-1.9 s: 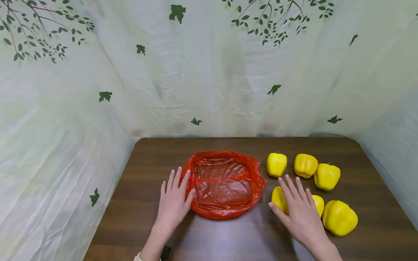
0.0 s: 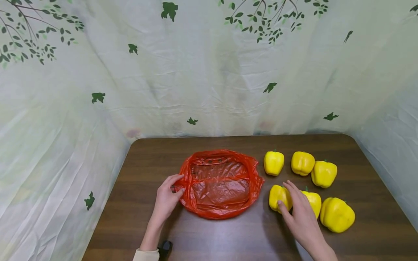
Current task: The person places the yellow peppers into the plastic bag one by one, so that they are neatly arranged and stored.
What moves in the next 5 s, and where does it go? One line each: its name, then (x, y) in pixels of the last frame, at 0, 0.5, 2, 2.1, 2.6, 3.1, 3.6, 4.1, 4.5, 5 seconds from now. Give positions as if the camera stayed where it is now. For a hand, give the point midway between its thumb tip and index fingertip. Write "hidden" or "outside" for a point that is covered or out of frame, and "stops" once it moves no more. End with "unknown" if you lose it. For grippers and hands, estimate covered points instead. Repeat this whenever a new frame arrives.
yellow bell pepper: (280, 199) (280, 199) (273, 198) (273, 198) (272, 199) (271, 197) (266, 189) (258, 186) (254, 178) (243, 173)
right hand: (271, 193) (269, 192) (265, 193) (264, 193) (263, 195) (264, 193) (260, 186) (250, 183) (248, 176) (235, 170)

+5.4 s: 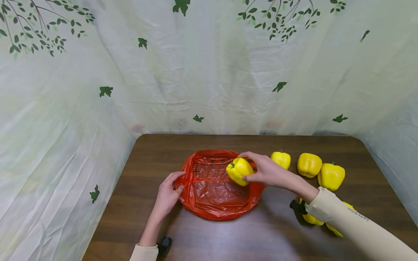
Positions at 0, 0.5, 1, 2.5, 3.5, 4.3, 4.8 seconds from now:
yellow bell pepper: (240, 171) (229, 167) (221, 165) (205, 165) stops
right hand: (231, 168) (220, 164) (211, 161) (197, 161) (197, 160) (203, 161) (213, 169)

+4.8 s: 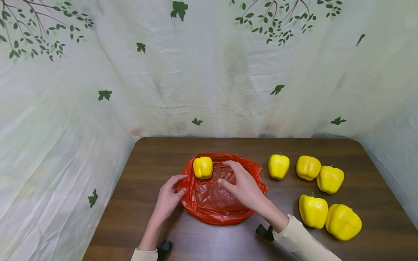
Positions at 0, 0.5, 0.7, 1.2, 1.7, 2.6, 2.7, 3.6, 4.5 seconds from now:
right hand: (212, 172) (223, 183) (229, 186) (245, 193) (260, 198) (299, 205) (305, 207) (342, 211) (344, 216)

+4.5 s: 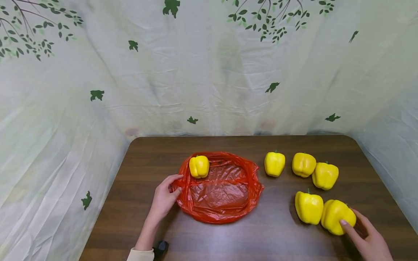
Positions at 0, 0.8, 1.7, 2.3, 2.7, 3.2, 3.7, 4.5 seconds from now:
yellow bell pepper: (338, 217) (347, 212) (337, 193) (325, 181) (311, 177) (291, 175) (276, 172) (258, 170)
right hand: (339, 212) (348, 210) (335, 188) (323, 179) (308, 176) (288, 173) (272, 168) (252, 165)

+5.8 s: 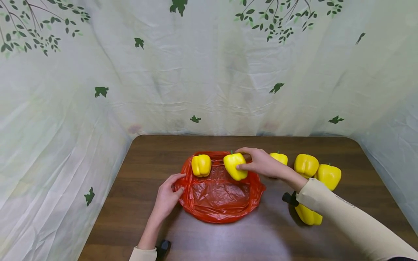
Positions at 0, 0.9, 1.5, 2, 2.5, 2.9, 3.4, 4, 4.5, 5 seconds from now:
yellow bell pepper: (236, 166) (225, 164) (222, 165) stops
right hand: (226, 161) (216, 158) (214, 159) (214, 159) (214, 161) (215, 160) (216, 160) (223, 165) (237, 176) (253, 185)

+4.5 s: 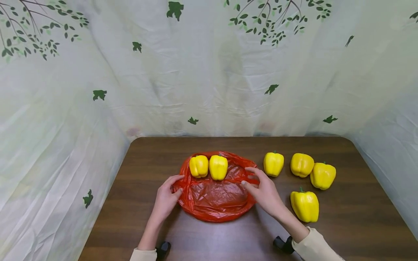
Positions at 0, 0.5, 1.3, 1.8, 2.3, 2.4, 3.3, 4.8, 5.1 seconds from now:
yellow bell pepper: (305, 206) (305, 206) (305, 206) (305, 206) (305, 205) (305, 205) (298, 203) (262, 182) (254, 179)
right hand: (234, 175) (250, 184) (279, 191) (295, 194) (301, 197) (300, 199) (294, 197) (257, 179) (249, 176)

